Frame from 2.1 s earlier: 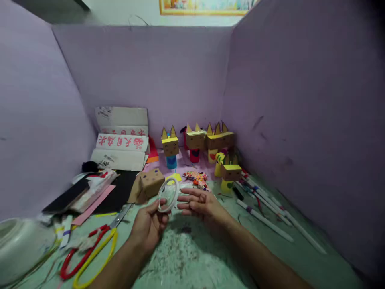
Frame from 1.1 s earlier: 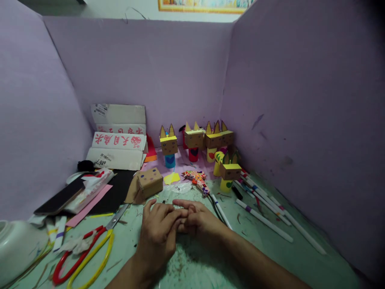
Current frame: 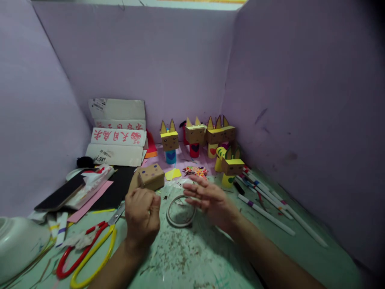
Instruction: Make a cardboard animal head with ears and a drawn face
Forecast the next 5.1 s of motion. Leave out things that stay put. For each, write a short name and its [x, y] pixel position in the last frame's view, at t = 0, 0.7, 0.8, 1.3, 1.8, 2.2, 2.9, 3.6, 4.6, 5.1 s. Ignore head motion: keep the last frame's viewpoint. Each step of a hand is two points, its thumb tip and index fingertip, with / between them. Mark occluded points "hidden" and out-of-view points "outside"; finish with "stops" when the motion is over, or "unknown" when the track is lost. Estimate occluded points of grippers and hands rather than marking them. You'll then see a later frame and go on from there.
white tape roll: [181, 212] [182, 211] [182, 213] [175, 207] [176, 207] [177, 207] [179, 206] [180, 196] [170, 200] [173, 200]
left hand: [157, 195]/[159, 207] [170, 208]/[170, 214] [170, 208]/[171, 212] [172, 204]/[174, 203] [174, 205]/[175, 205] [176, 206]/[177, 208] [175, 201]/[175, 202] [170, 202]/[170, 204] [179, 207]/[184, 210] [182, 209]/[188, 213]
right hand: [197, 191]/[191, 177] [194, 205]/[194, 208] [195, 203]/[194, 206] [187, 216]/[180, 192] [185, 213]/[182, 192] [185, 213]/[182, 191] [186, 207]/[184, 191] [190, 192]/[185, 188] [186, 203]/[183, 195] [182, 209]/[180, 204]

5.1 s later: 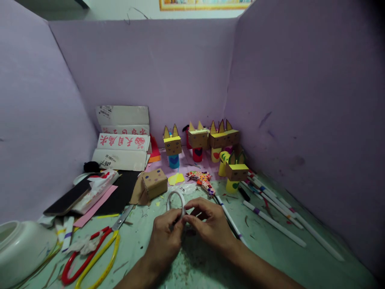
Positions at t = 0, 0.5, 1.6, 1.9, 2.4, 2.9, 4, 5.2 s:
left hand: [185, 216]/[192, 221] [185, 218]/[190, 225] [188, 219]/[191, 217] [186, 220]/[188, 216] [181, 215]/[182, 226] [180, 218]/[183, 226] [181, 216]/[185, 216] [181, 216]/[185, 224]

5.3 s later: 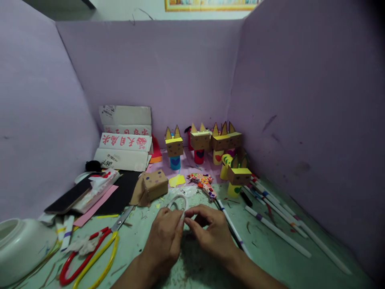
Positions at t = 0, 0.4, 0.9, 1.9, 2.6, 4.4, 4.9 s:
white tape roll: [178, 206] [178, 207] [178, 210] [184, 207] [184, 207] [254, 146] hidden
left hand: [181, 220]/[186, 228] [182, 222]/[186, 230] [182, 223]/[186, 234] [181, 207]/[184, 220] [188, 224]/[193, 227] unknown
right hand: [187, 219]/[183, 216] [187, 220]/[186, 223] [188, 221]/[186, 225] [188, 212]/[192, 221] [189, 214]/[194, 203] [259, 147]/[252, 142] [242, 145]/[245, 143]

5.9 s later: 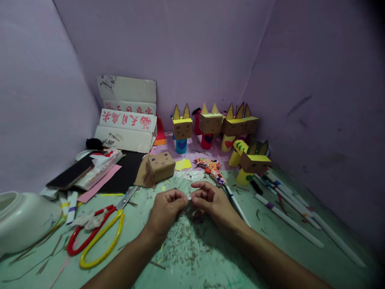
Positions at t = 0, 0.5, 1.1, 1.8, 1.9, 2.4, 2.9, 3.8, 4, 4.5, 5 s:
left hand: [190, 199]/[187, 204] [191, 201]/[189, 207] [191, 200]/[190, 205] [190, 202]/[188, 206] [191, 201]/[189, 205] [189, 203]/[193, 204] [187, 205]/[192, 211] [192, 200]/[190, 205] stops
right hand: [190, 199]/[194, 188] [191, 202]/[195, 187] [193, 200]/[197, 187] [193, 203]/[197, 188] [193, 202]/[198, 188] [194, 202]/[201, 187] [193, 208]/[196, 193] [194, 204]/[200, 186] [192, 200]/[199, 187] [192, 202]/[196, 194] [190, 203]/[198, 193]

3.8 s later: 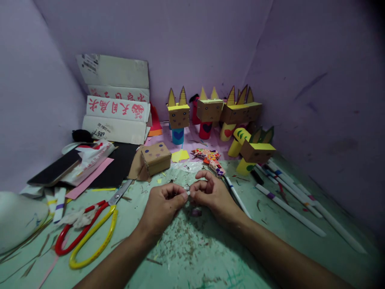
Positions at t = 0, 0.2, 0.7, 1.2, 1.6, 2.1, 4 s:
small piece of white tape: [188, 193] [187, 193] [185, 192] [186, 193] [186, 195] [186, 194] [191, 185]
left hand: [189, 194]/[186, 199] [187, 194]/[185, 198] [188, 193]/[186, 197] [187, 195]/[186, 200] [188, 198]/[187, 206] [188, 197]/[187, 203] [215, 215]/[211, 226]
right hand: [191, 197]/[197, 179] [189, 194]/[197, 180] [189, 196]/[193, 187] [186, 197]/[195, 186] [187, 196]/[194, 186] [188, 196]/[198, 181] [192, 186]/[200, 178]

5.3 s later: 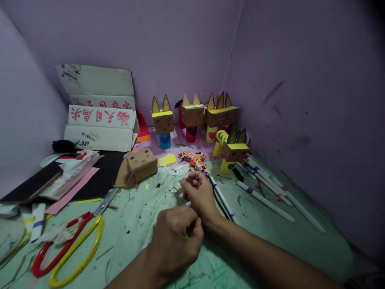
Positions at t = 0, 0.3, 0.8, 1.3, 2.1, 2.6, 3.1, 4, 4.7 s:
small piece of white tape: [180, 182] [179, 180] [180, 183] [175, 187] [173, 192] stops
scissors with red and yellow handles: [75, 237] [75, 237] [75, 237] [75, 237] [75, 237] [75, 237] [75, 237] [82, 235] [41, 248]
left hand: [196, 218]/[195, 235] [200, 233]/[197, 242] [169, 210]/[162, 220] [172, 192]/[168, 191] [171, 193]/[170, 199] [173, 196]/[173, 202] [173, 195]/[173, 201] [58, 261]/[76, 234] [19, 264]/[25, 251]
right hand: [181, 180]/[189, 177] [181, 179]/[190, 174] [181, 181]/[190, 177] [177, 185]/[188, 179] [176, 184]/[176, 187] [174, 194]/[172, 196] [169, 197]/[171, 195] [171, 195]/[173, 201] [170, 196]/[173, 201]

